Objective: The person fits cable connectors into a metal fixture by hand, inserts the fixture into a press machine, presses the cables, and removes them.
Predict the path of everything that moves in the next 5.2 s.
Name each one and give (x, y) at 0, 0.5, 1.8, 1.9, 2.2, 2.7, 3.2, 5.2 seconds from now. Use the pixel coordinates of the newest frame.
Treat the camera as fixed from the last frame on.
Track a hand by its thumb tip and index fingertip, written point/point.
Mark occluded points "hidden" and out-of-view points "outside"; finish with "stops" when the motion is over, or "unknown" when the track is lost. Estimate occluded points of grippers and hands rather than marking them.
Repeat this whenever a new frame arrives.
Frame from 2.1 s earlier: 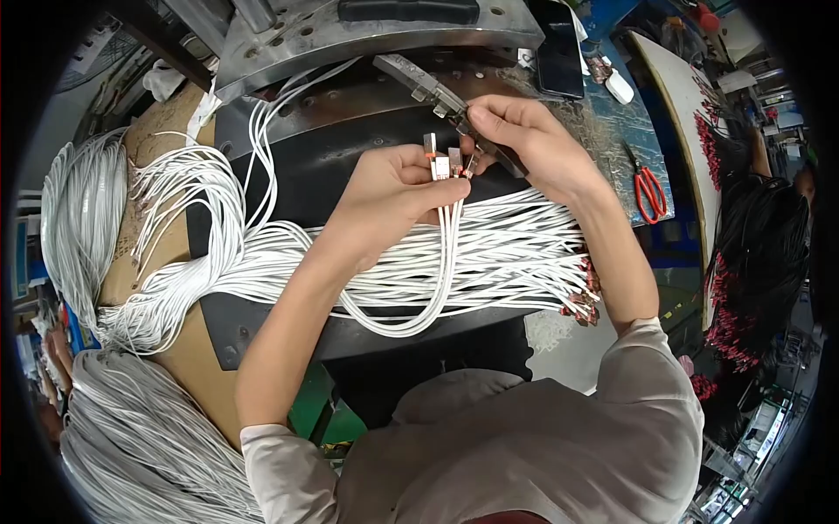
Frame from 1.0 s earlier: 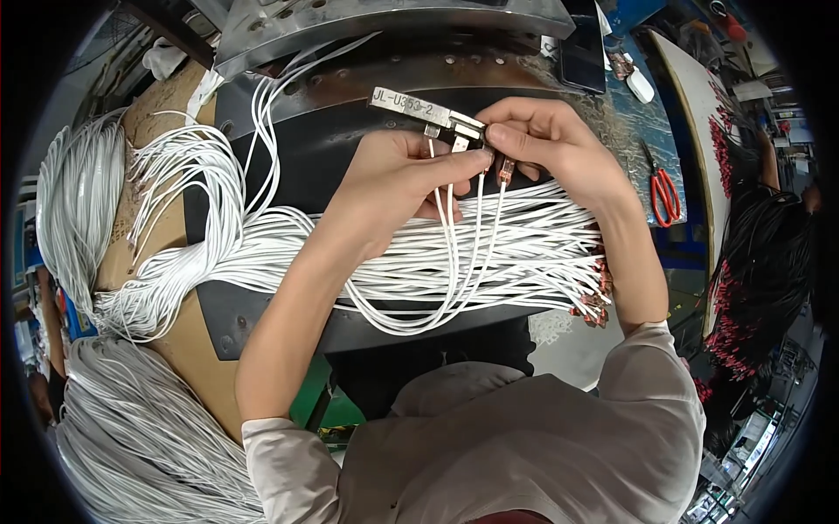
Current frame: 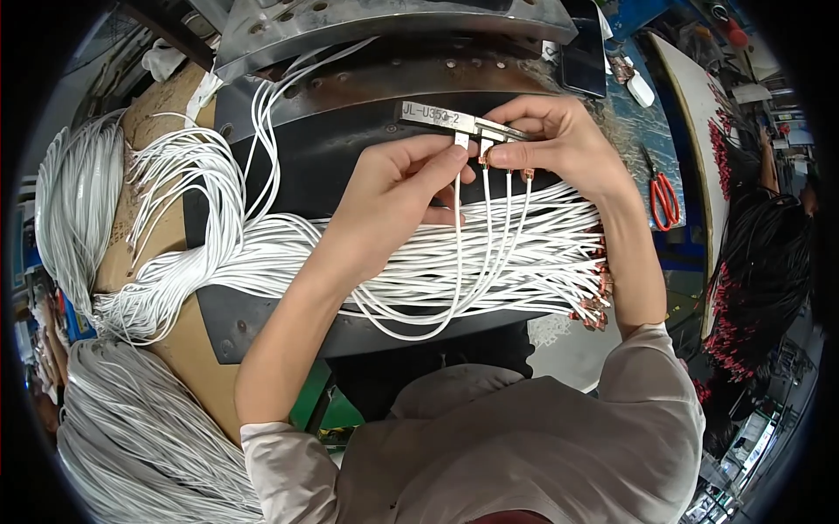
metal fixture bar: (469, 126) (485, 115) (485, 115) (483, 113) (449, 83) hidden hidden hidden
bunch of four white cables: (480, 259) (489, 225) (489, 225) (493, 167) (473, 134) (402, 134) (370, 52) (406, 127)
left hand: (462, 144)/(477, 157) (420, 80)/(418, 57) (481, 244)/(473, 194) (532, 242)/(520, 191) (544, 211)/(497, 181) (424, 49)/(404, 55) (419, 89)/(392, 69) unknown
right hand: (495, 153)/(482, 127) (468, 41)/(468, 16) (562, 134)/(558, 119) (541, 119)/(540, 101) (495, 84)/(476, 73) outside (471, 94)/(451, 59) (477, 227)/(438, 170)

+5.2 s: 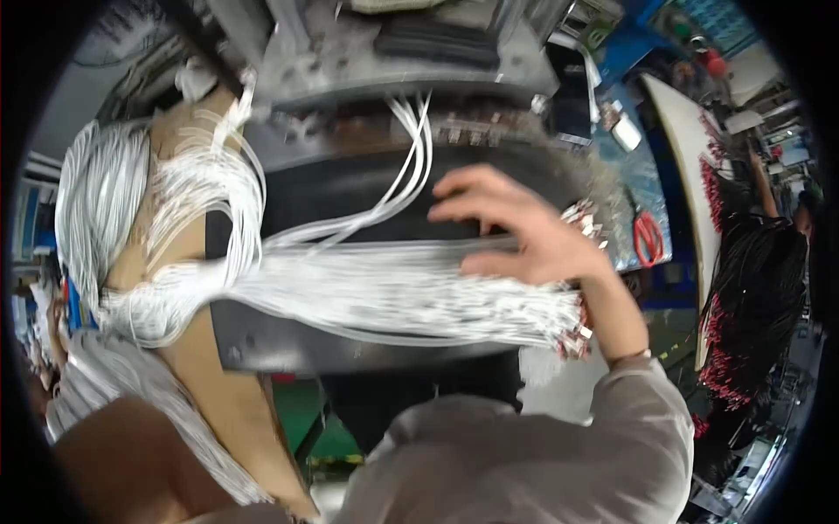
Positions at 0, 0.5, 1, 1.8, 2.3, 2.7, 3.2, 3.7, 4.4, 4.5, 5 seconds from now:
metal fixture bar: (482, 135) (482, 135) (482, 135) (482, 135) (482, 135) (482, 135) (482, 135) (469, 149) (482, 128) (515, 125) (455, 164)
bunch of four white cables: hidden hidden hidden (409, 218) (407, 180) (431, 164) (532, 274) (450, 298) (456, 303) (456, 301) (465, 290)
right hand: (470, 268)/(440, 217) (470, 291)/(439, 235) (485, 218)/(476, 186) (469, 277)/(457, 232) (491, 262)/(485, 220) (510, 237)/(507, 229) (550, 147)/(508, 171) (486, 165)/(497, 147) (516, 148)/(506, 146) (529, 145)/(519, 145) (487, 180)/(475, 185)

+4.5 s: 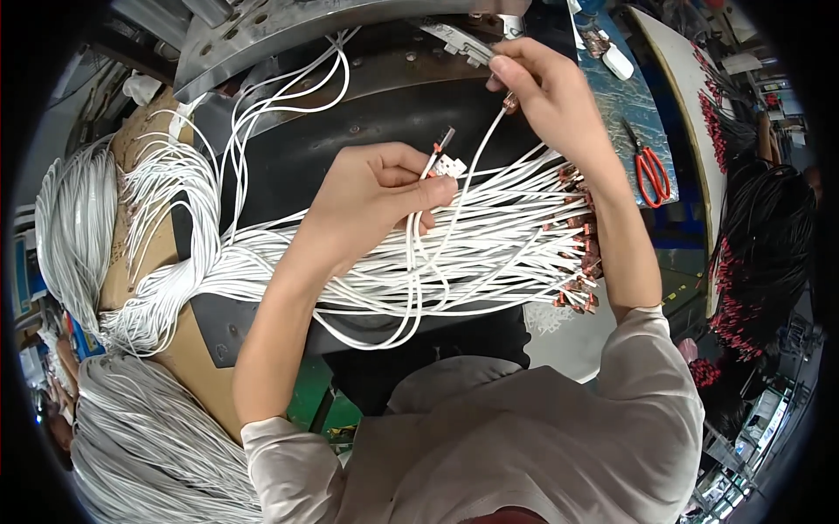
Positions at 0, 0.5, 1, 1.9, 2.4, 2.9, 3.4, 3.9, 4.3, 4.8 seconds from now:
metal fixture bar: hidden hidden hidden hidden hidden (418, 58) (443, 62) stops
metal fixture bar: (469, 46) (402, 102) (417, 106) (450, 107) (450, 107) (450, 107) (404, 109) hidden hidden hidden
bunch of four white cables: (278, 94) (278, 94) (278, 94) (254, 112) (311, 89) hidden hidden hidden hidden hidden
bunch of four white cables: (426, 259) (434, 246) (441, 242) (467, 212) (467, 212) (467, 212) (431, 160) (368, 134) (381, 126) (369, 99)
left hand: (457, 181)/(443, 186) (448, 158)/(435, 160) (423, 133)/(432, 148) (373, 34)/(374, 13) (358, 117)/(341, 120) (238, 162)/(225, 130) (502, 191)/(463, 160) (395, 47)/(361, 57) (426, 52)/(383, 49) (338, 463)/(388, 410)
right hand: (491, 65)/(481, 69) (444, 112)/(433, 121) (449, 145)/(436, 121) outside (444, 2)/outside (476, 71)/(474, 54) (475, 100)/(459, 92) outside outside (524, 437)/(481, 426)

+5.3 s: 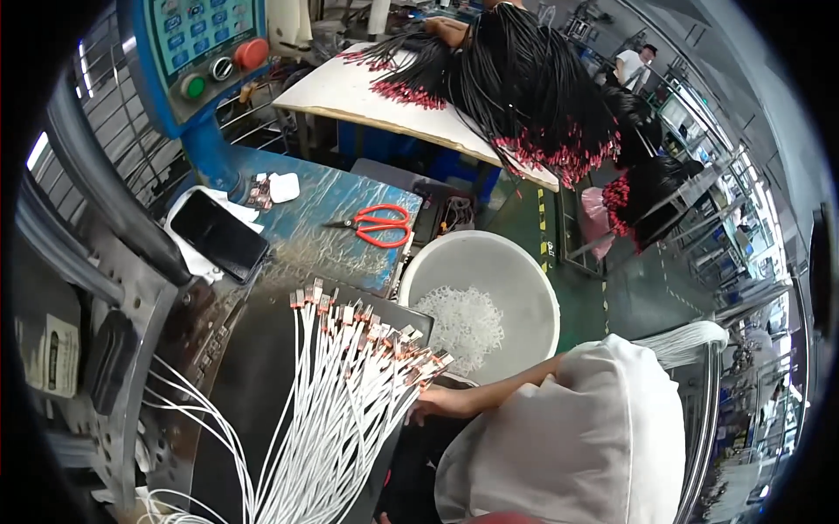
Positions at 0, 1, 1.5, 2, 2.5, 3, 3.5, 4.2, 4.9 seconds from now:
metal fixture bar: (216, 341) (216, 341) (216, 341) (216, 341) (216, 341) (216, 341) (216, 341) (216, 341) (218, 376)
bunch of four white cables: hidden hidden hidden (224, 432) (247, 424) (272, 436) (245, 452) (286, 394) (293, 483)
left hand: (361, 455)/(370, 442) (263, 435)/(247, 408) (276, 492)/(264, 482) (194, 495)/(189, 494) (236, 481)/(222, 471) (256, 475)/(244, 470) (237, 477)/(226, 471) (283, 388)/(296, 383) (241, 431)/(240, 422)
right hand: (408, 391)/(403, 405) (207, 398)/(201, 388) (249, 434)/(238, 416) (299, 409)/(280, 388) (292, 402)/(274, 379) (292, 409)/(282, 388) (279, 453)/(275, 431) (215, 282)/(225, 305) (242, 382)/(227, 354)

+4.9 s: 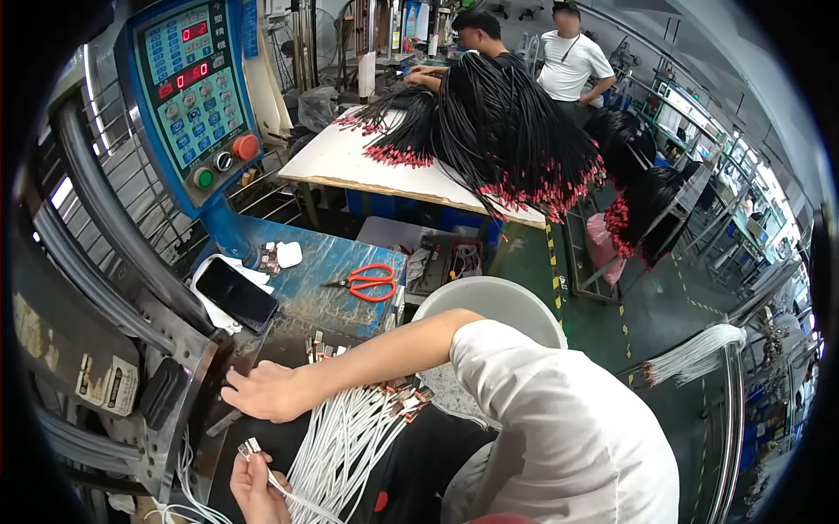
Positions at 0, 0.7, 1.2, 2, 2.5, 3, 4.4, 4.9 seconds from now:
metal fixture bar: (239, 411) (237, 416) (229, 435) (243, 419) (245, 426) (244, 424) (257, 427) (257, 427)
bunch of four white cables: (187, 485) (187, 485) (187, 485) (187, 485) (187, 485) (187, 485) (176, 505) (176, 506)
bunch of four white cables: (299, 500) (307, 488) (312, 500) (316, 480) (316, 476) (312, 471) (305, 452) (305, 452)
left hand: (255, 454)/(256, 447) (267, 442)/(267, 443) (270, 450)/(270, 447) (270, 441)/(275, 437) (270, 449)/(273, 444) (261, 456)/(267, 451) (195, 427)/(178, 409) (206, 413)/(209, 419)
right hand: (260, 418)/(248, 394) (240, 413)/(251, 418) (242, 431)/(254, 438) (273, 424)/(259, 414) (272, 442)/(256, 426) (270, 439)/(253, 421) (179, 357)/(174, 350) (199, 379)/(197, 378)

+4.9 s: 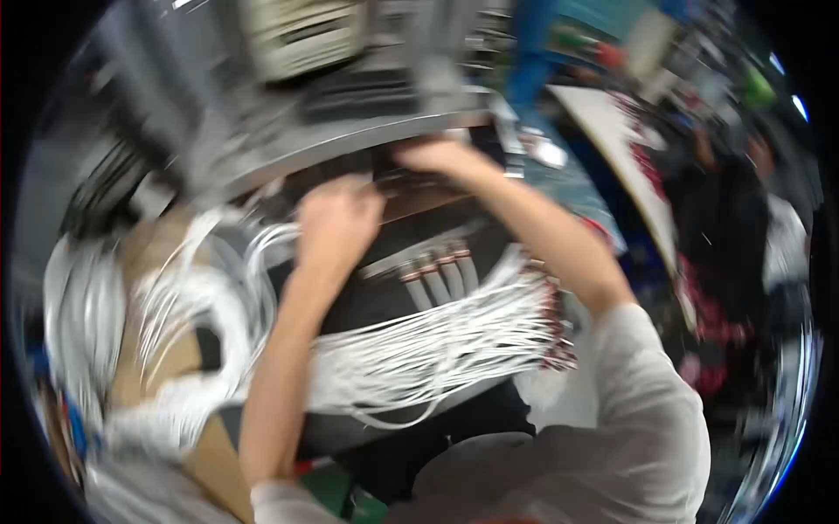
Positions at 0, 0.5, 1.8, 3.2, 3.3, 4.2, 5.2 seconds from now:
bunch of four white cables: (448, 299) (448, 299) (358, 268) (415, 227) (415, 227) (415, 227) (277, 231)
left hand: (372, 191)/(364, 198) (250, 281)/(236, 250) (393, 175)/(375, 182) (319, 469)/(326, 450) (326, 455)/(336, 437) (382, 495)/(391, 473) (298, 282)/(289, 275)
right hand: (381, 160)/(375, 157) (377, 202)/(378, 188) (434, 91)/(419, 98) (494, 377)/(487, 379) (503, 366)/(496, 368) (484, 493)/(457, 491) (400, 279)/(397, 257)

